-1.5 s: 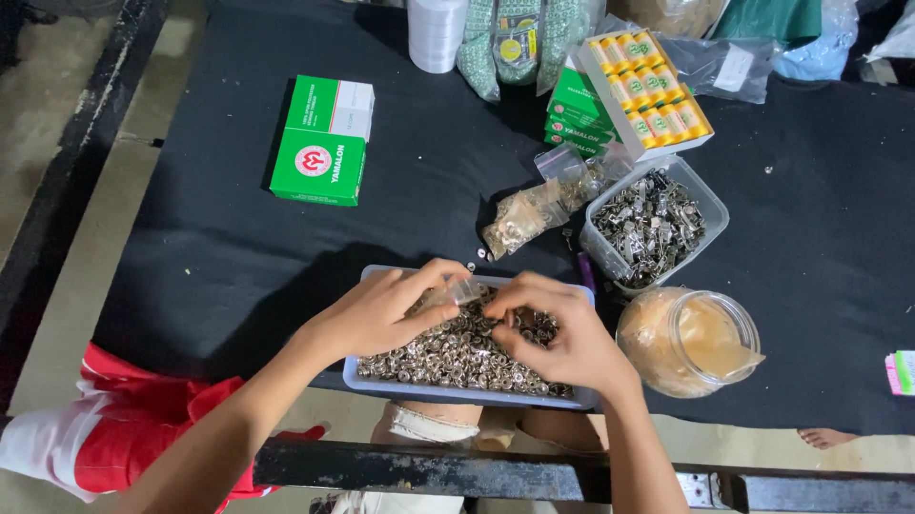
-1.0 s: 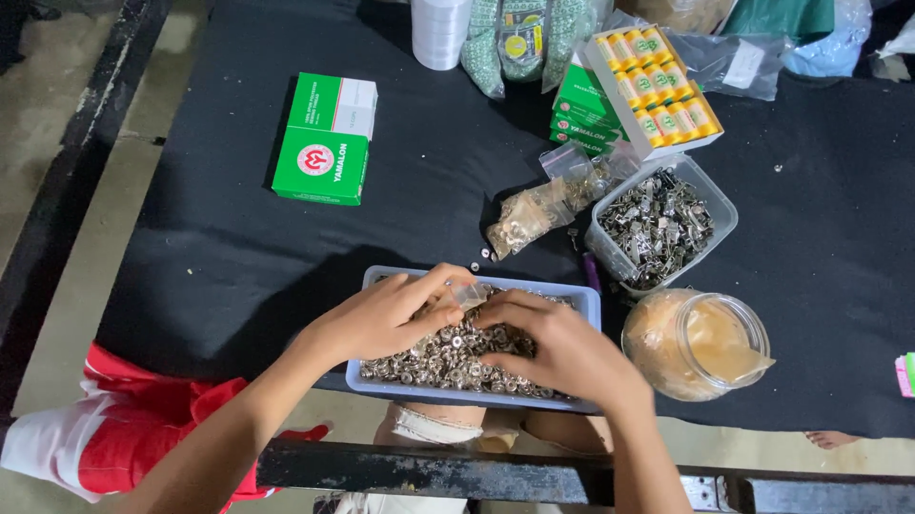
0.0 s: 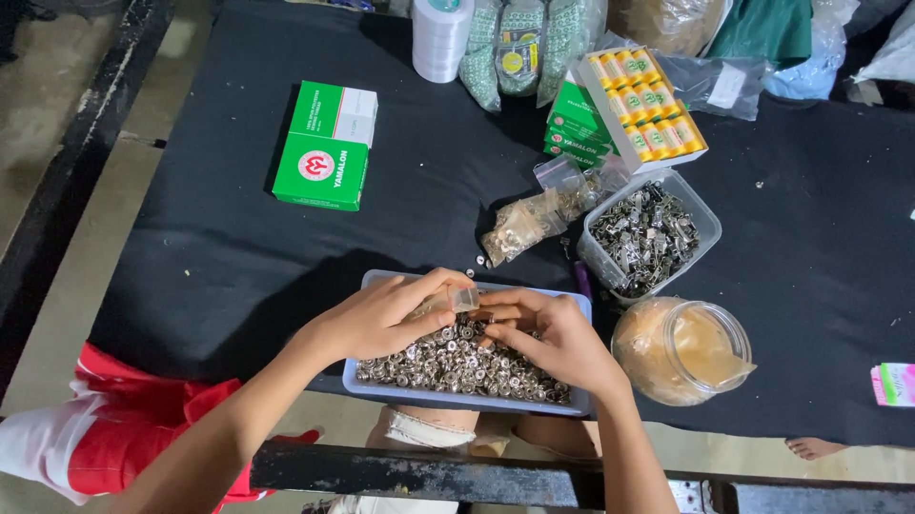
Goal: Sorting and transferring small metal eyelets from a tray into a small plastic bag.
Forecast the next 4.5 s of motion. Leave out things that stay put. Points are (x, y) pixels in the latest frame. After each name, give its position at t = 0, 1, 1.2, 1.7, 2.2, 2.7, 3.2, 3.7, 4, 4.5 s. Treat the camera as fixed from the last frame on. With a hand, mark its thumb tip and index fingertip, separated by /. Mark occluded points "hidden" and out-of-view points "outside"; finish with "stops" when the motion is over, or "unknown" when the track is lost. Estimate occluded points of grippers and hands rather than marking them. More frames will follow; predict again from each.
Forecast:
small clear plastic bag: (453, 300) (454, 301) (453, 302) (449, 317) (449, 291) (437, 275) (449, 285) (453, 289) (453, 292) (446, 310)
left hand: (454, 316)/(472, 290) (453, 313)/(472, 292) (454, 315)/(472, 292) (460, 348)/(476, 304) (440, 294)/(469, 278) (433, 270)/(462, 252) (438, 293)/(467, 272) (441, 298)/(470, 276) (442, 306)/(470, 275) (456, 340)/(469, 287)
right hand: (487, 333)/(472, 302) (486, 341)/(483, 323) (486, 341)/(485, 323) (480, 325)/(476, 318) (477, 347)/(477, 314) (471, 348)/(467, 308) (501, 341)/(484, 325) (496, 336)/(488, 328) (495, 331)/(488, 320) (493, 319)/(490, 306)

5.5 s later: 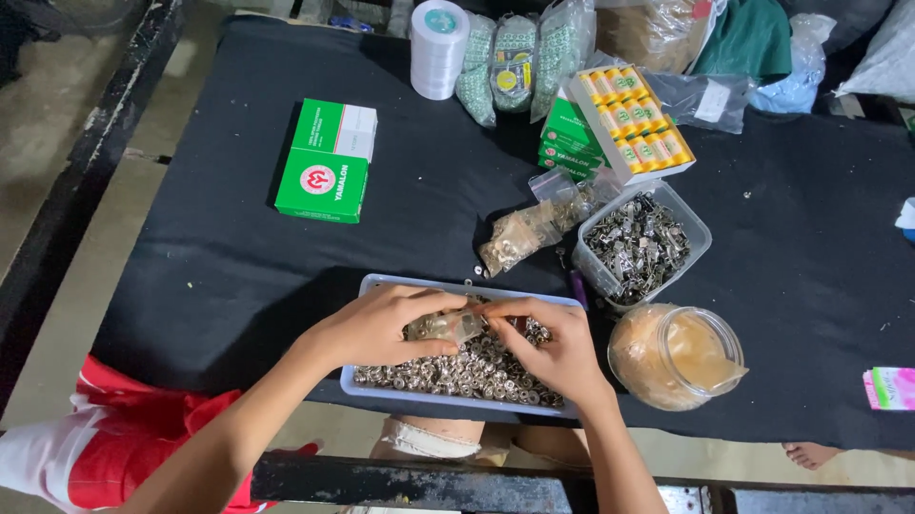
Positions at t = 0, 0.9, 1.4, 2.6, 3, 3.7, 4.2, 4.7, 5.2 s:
small clear plastic bag: (448, 326) (432, 287) (440, 297) (434, 315) (435, 321) (438, 340) (436, 315) (439, 298) (440, 297)
left hand: (453, 350)/(470, 307) (428, 268)/(455, 268) (449, 307)/(461, 293) (454, 337)/(470, 292) (451, 348)/(469, 296) (446, 372)/(465, 325) (454, 342)/(466, 303) (444, 306)/(467, 283) (442, 306)/(471, 285)
right hand: (488, 316)/(482, 313) (467, 352)/(461, 326) (462, 366)/(466, 343) (469, 345)/(471, 342) (475, 338)/(472, 338) (472, 344)/(467, 344) (473, 330)/(470, 332) (462, 362)/(461, 343) (465, 358)/(464, 334)

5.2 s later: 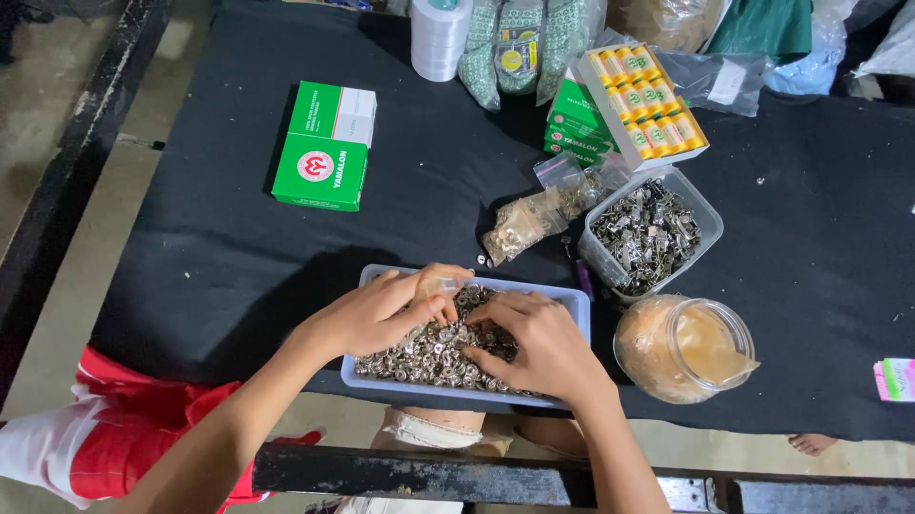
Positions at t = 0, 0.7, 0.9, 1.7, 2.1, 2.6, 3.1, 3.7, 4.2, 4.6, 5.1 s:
small clear plastic bag: (442, 287) (450, 292) (449, 291) (440, 332) (438, 320) (435, 312) (436, 313) (429, 309) (429, 325) stops
left hand: (445, 297)/(475, 274) (450, 299)/(475, 278) (449, 301)/(474, 278) (443, 377)/(466, 304) (435, 341)/(457, 313) (443, 323)/(457, 312) (455, 326)/(465, 315) (449, 318)/(462, 312) (451, 343)/(456, 328) (455, 341)/(457, 323) (454, 330)/(462, 319)
right hand: (468, 349)/(467, 324) (488, 326)/(482, 308) (489, 328)/(482, 308) (465, 381)/(468, 322) (472, 336)/(467, 318) (464, 364)/(457, 318) (476, 340)/(467, 323) (477, 322)/(464, 315) (469, 342)/(462, 332) (468, 337)/(457, 330) (476, 327)/(458, 323)

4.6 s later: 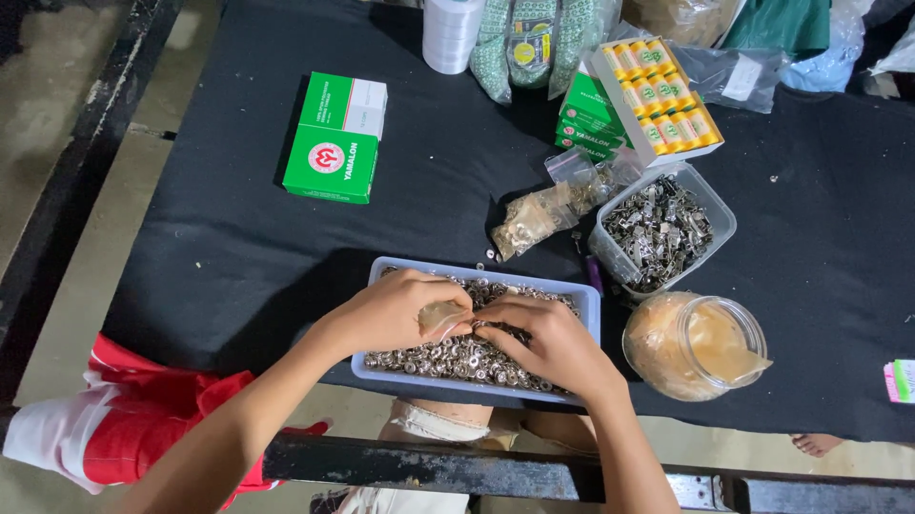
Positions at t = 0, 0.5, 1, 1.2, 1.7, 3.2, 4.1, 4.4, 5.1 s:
small clear plastic bag: (440, 320) (443, 315) (439, 307) (439, 309) (443, 317) (438, 300) (447, 288) (440, 314) (437, 304)
left hand: (465, 335)/(467, 317) (464, 324)/(472, 314) (463, 317)/(470, 308) (462, 321)/(469, 314) (463, 340)/(465, 316) (457, 312)/(460, 314) (467, 307)/(466, 290) (463, 349)/(466, 309) (454, 320)/(467, 303)
right hand: (478, 331)/(468, 325) (486, 322)/(468, 318) (488, 319)/(476, 316) (484, 325)/(479, 317) (483, 324)/(477, 323) (472, 358)/(469, 315) (485, 373)/(528, 322) (461, 372)/(513, 316) (474, 348)/(474, 305)

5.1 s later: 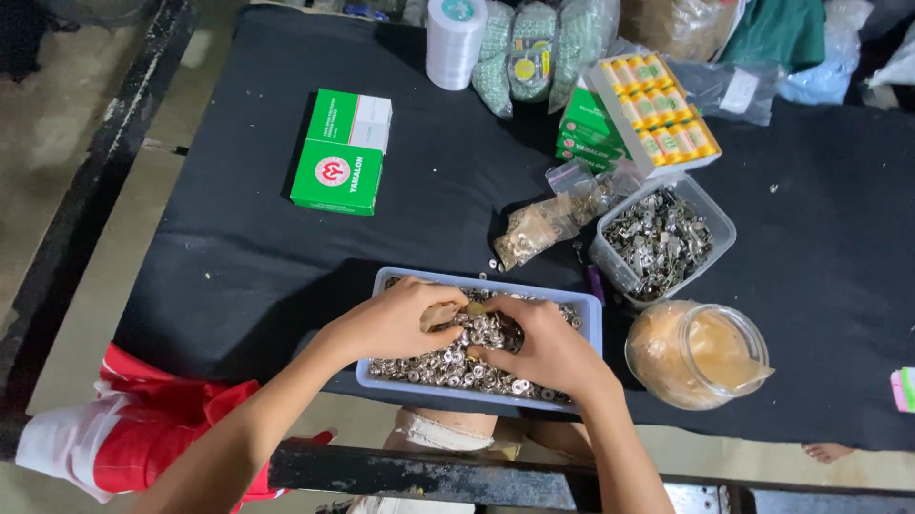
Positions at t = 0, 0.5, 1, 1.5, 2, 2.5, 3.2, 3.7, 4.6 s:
small clear plastic bag: (440, 314) (440, 308) (444, 314) (445, 312) (444, 318) (442, 317) (454, 326) (447, 294) (450, 298)
left hand: (457, 330)/(470, 312) (467, 330)/(469, 310) (468, 329)/(472, 313) (469, 330)/(477, 304) (469, 326)/(480, 319) (482, 334)/(490, 310) (481, 359)/(496, 310) (460, 299)/(473, 289) (457, 300)/(470, 311)
right hand: (477, 357)/(477, 314) (495, 348)/(483, 309) (494, 330)/(478, 318) (493, 325)/(488, 315) (487, 331)/(486, 322) (491, 321)/(491, 315) (473, 328)/(471, 328) (509, 310)/(490, 301) (462, 371)/(473, 302)

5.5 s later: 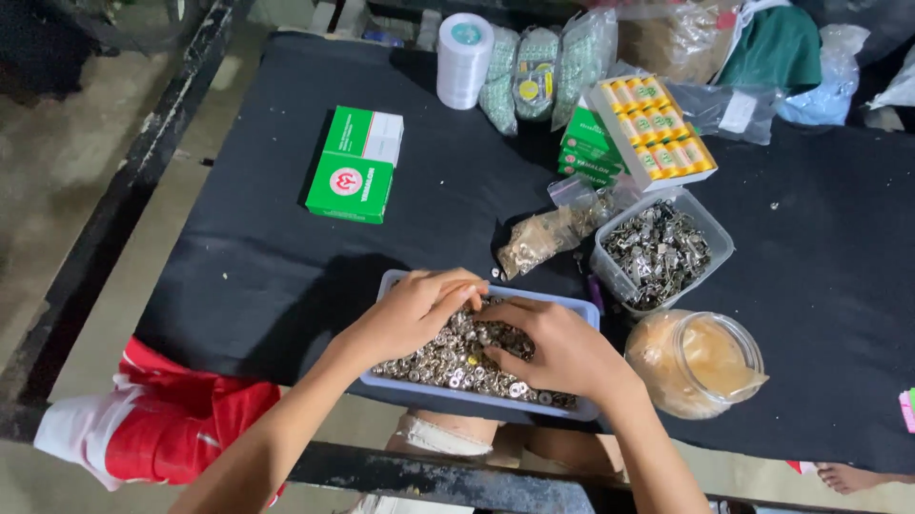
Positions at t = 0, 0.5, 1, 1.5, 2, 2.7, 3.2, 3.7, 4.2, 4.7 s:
small clear plastic bag: (457, 291) (492, 291) (496, 298) (501, 305) (505, 314) (496, 315) (480, 344) stops
left hand: (467, 290)/(486, 301) (510, 290)/(518, 297) (529, 303)/(532, 311) (529, 302)/(538, 297) (524, 331)/(537, 321) (529, 341)/(536, 327) (509, 364)/(515, 348) (511, 361)/(507, 381) (508, 369)/(516, 362) (510, 366)/(513, 350)
right hand: (490, 352)/(474, 324) (516, 333)/(503, 328) (522, 359)/(520, 349) (515, 364)/(511, 364) (526, 345)/(540, 338) (520, 353)/(530, 342) (512, 377)/(514, 363) stops

